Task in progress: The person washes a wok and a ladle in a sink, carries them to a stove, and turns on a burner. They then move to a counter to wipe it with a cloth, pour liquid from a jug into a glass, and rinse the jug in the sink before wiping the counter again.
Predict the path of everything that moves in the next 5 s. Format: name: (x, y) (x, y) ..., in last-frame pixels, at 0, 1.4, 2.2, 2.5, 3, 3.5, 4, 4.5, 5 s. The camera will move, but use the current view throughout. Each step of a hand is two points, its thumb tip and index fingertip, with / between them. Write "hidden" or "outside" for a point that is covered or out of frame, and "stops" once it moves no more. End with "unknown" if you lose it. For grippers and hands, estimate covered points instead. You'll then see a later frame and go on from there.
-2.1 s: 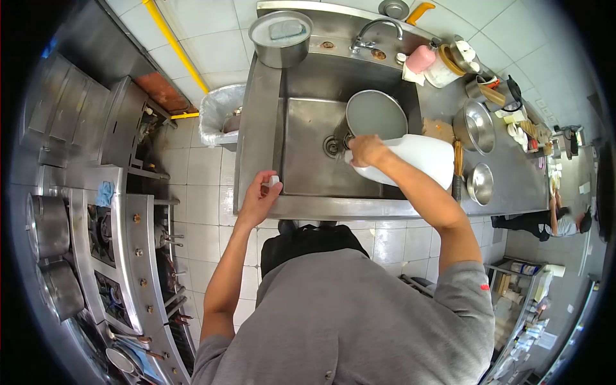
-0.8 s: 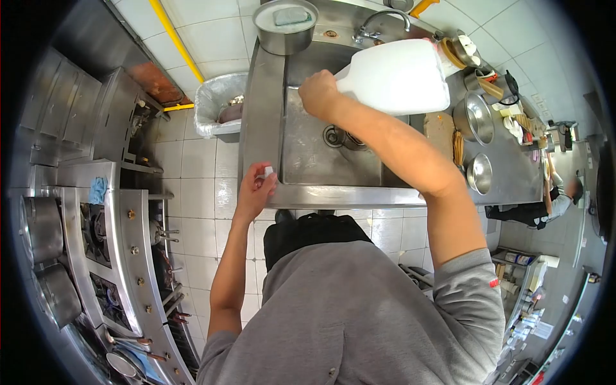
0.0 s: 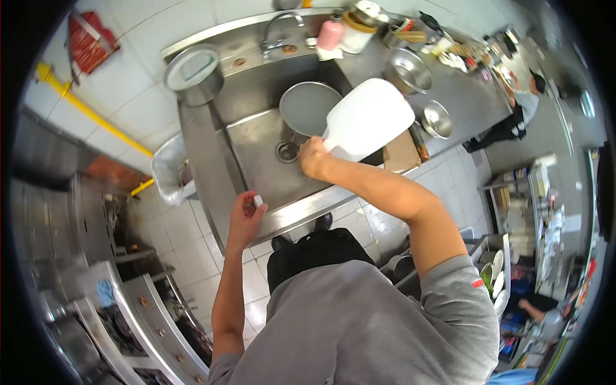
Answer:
white plastic jug: (367, 119) (487, 191) (514, 170) (514, 167) (527, 144) (522, 124) (524, 92) (519, 68) (496, 54)
small white jug cap: (258, 201) (449, 160) (507, 152) (512, 150) (523, 133) (522, 112) (529, 90) (514, 66) (500, 49)
left hand: (265, 205)/(255, 193) (451, 164)/(448, 158) (507, 154)/(509, 152) (511, 152)/(513, 151) (524, 138)/(523, 133) (521, 113)/(521, 109) (501, 92)/(499, 89) (496, 101)/(493, 99) (505, 116)/(503, 117)
right hand: (307, 165)/(307, 161) (478, 179)/(478, 165) (510, 161)/(512, 158) (511, 159)/(514, 157) (525, 142)/(526, 137) (523, 125)/(522, 124) (527, 95)/(526, 94) (517, 69)/(518, 71) (497, 56)/(498, 55)

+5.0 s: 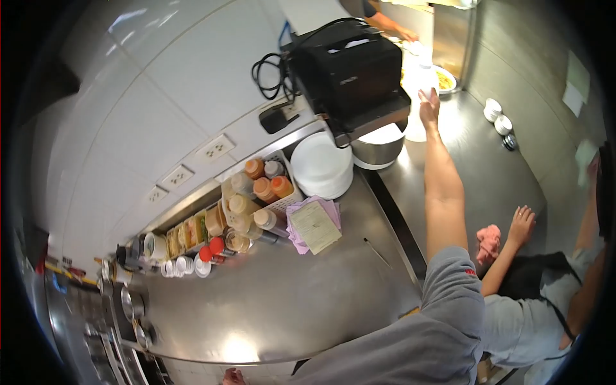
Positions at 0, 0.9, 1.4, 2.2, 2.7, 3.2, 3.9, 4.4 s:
large steel bowl: (132, 304) (132, 304) (132, 304) (130, 302) (126, 289) (126, 289) hidden hidden
small steel bowl: (143, 334) (143, 334) (143, 334) (143, 334) (143, 334) (144, 331) (113, 310) (130, 356)
left hand: (238, 371)/(235, 370) outside outside outside outside (143, 380)/(144, 379) outside outside
right hand: (422, 95)/(430, 89) (393, 241)/(397, 229) (253, 293)/(251, 284) (134, 303)/(137, 301) (130, 292)/(136, 292) (146, 326)/(149, 321) (114, 307)/(109, 302) (113, 350)/(110, 345)

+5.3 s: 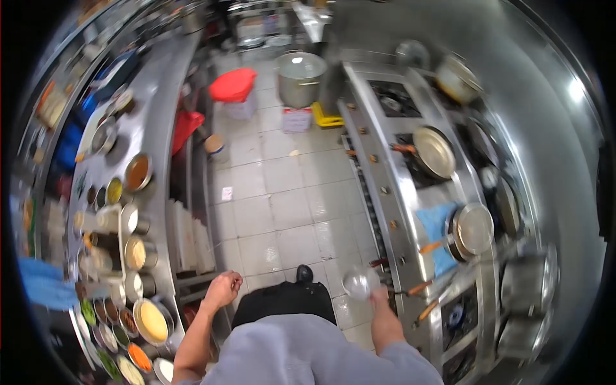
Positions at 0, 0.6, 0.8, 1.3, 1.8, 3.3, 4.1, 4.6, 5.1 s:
small steel bowl: (360, 283) (171, 133) (120, 148) (68, 207) (72, 225) stops
blue towel: (46, 286) (46, 286) (46, 286) (46, 286) (46, 286) (48, 276) (38, 265) (37, 260) (67, 305)
left hand: (239, 284)/(239, 283) (146, 257)/(144, 251) (110, 260)/(105, 255) (69, 288)/(64, 297) (65, 300)/(64, 316) (48, 291)/(50, 295) unknown
right hand: (372, 289)/(374, 288) (184, 128)/(183, 131) (131, 142)/(131, 144) (75, 199)/(76, 197) (71, 213)/(72, 214) (41, 249)/(40, 245) unknown

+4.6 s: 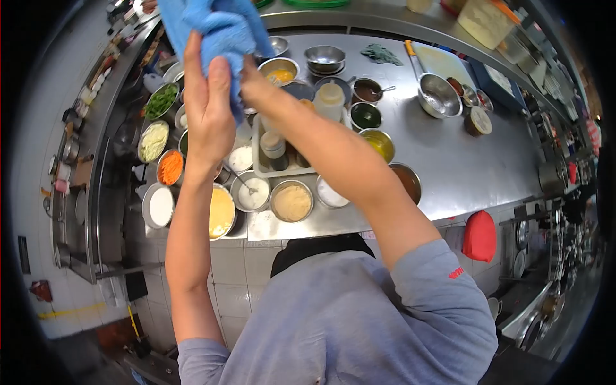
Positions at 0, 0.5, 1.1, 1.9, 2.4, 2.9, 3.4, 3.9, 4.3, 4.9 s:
blue towel: (219, 38) (178, 110) (204, 101) (187, 72) (197, 55) (186, 26) stops
green cloth: (382, 54) (382, 54) (382, 54) (382, 54) (382, 54) hidden hidden hidden hidden (409, 131)
left hand: (222, 57)/(210, 24) (173, 46)/(174, 32) (185, 67)/(188, 44) (169, 94)/(182, 67) (188, 156)/(188, 149) (212, 185)/(208, 180) (263, 219)/(253, 212) (286, 251)/(275, 244) (296, 238)/(288, 229) (307, 278)/(304, 270)
right hand: (193, 44)/(191, 25) (123, 86)/(125, 35) (158, 10)/(154, 23) (163, 54)/(177, 61) (273, 147)/(275, 137) (415, 144)/(415, 144) (395, 79)/(394, 78) (385, 77)/(382, 75) (387, 83)/(383, 81) (417, 153)/(409, 145)

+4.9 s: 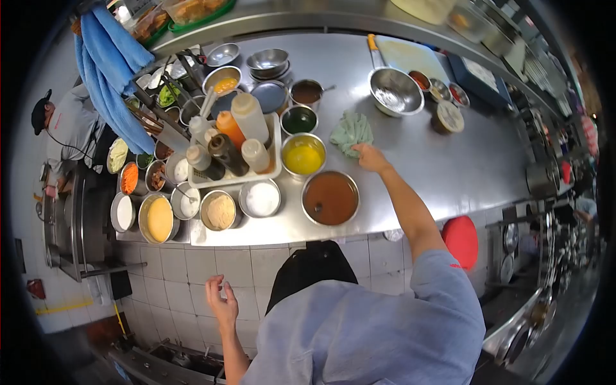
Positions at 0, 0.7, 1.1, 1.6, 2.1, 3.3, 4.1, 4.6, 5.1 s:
green cloth: (351, 133) (385, 196) (424, 140) (428, 119) (352, 98) (382, 196) (372, 207) (343, 238) (295, 253)
left hand: (225, 285)/(223, 278) (257, 294)/(256, 288) (293, 280)/(292, 275) (360, 233)/(361, 225) (363, 266)/(360, 259) (332, 305)/(330, 301) (310, 225)/(311, 231) (257, 232)/(236, 236) (242, 240)/(220, 230)
right hand: (362, 157)/(354, 149) (366, 204)/(369, 187) (408, 145)/(417, 133) (411, 135)/(411, 121) (344, 108)/(344, 91) (377, 210)/(365, 196) (369, 222)/(360, 209) (344, 241)/(338, 228) (310, 254)/(305, 243)

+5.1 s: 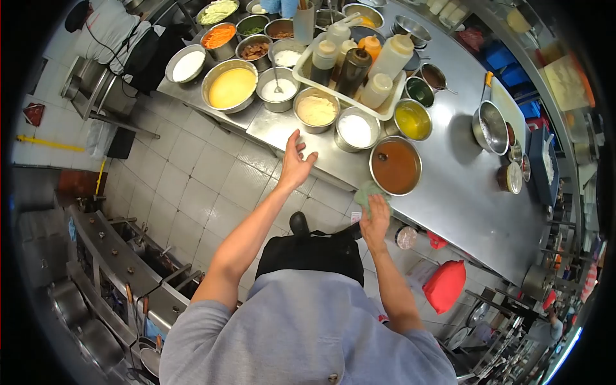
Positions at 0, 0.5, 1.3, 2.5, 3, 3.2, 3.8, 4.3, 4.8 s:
green cloth: (371, 197) (265, 130) (416, 216) (458, 217) (498, 244) (509, 249) (496, 231) (495, 206) (487, 214)
left hand: (314, 155)/(296, 133) (246, 260)/(241, 249) (326, 249)/(326, 241) (312, 310)/(309, 308) (338, 257)/(336, 255) (370, 283)/(366, 282) (387, 323)/(381, 324) (348, 324)/(347, 324) (291, 312)/(292, 312)
right hand: (364, 208)/(369, 195) (255, 136)/(258, 121) (395, 223)/(396, 209) (424, 218)/(428, 203) (485, 252)/(491, 241) (502, 256)/(507, 251) (492, 217)/(494, 208) (477, 196)/(478, 183) (416, 171)/(416, 149)

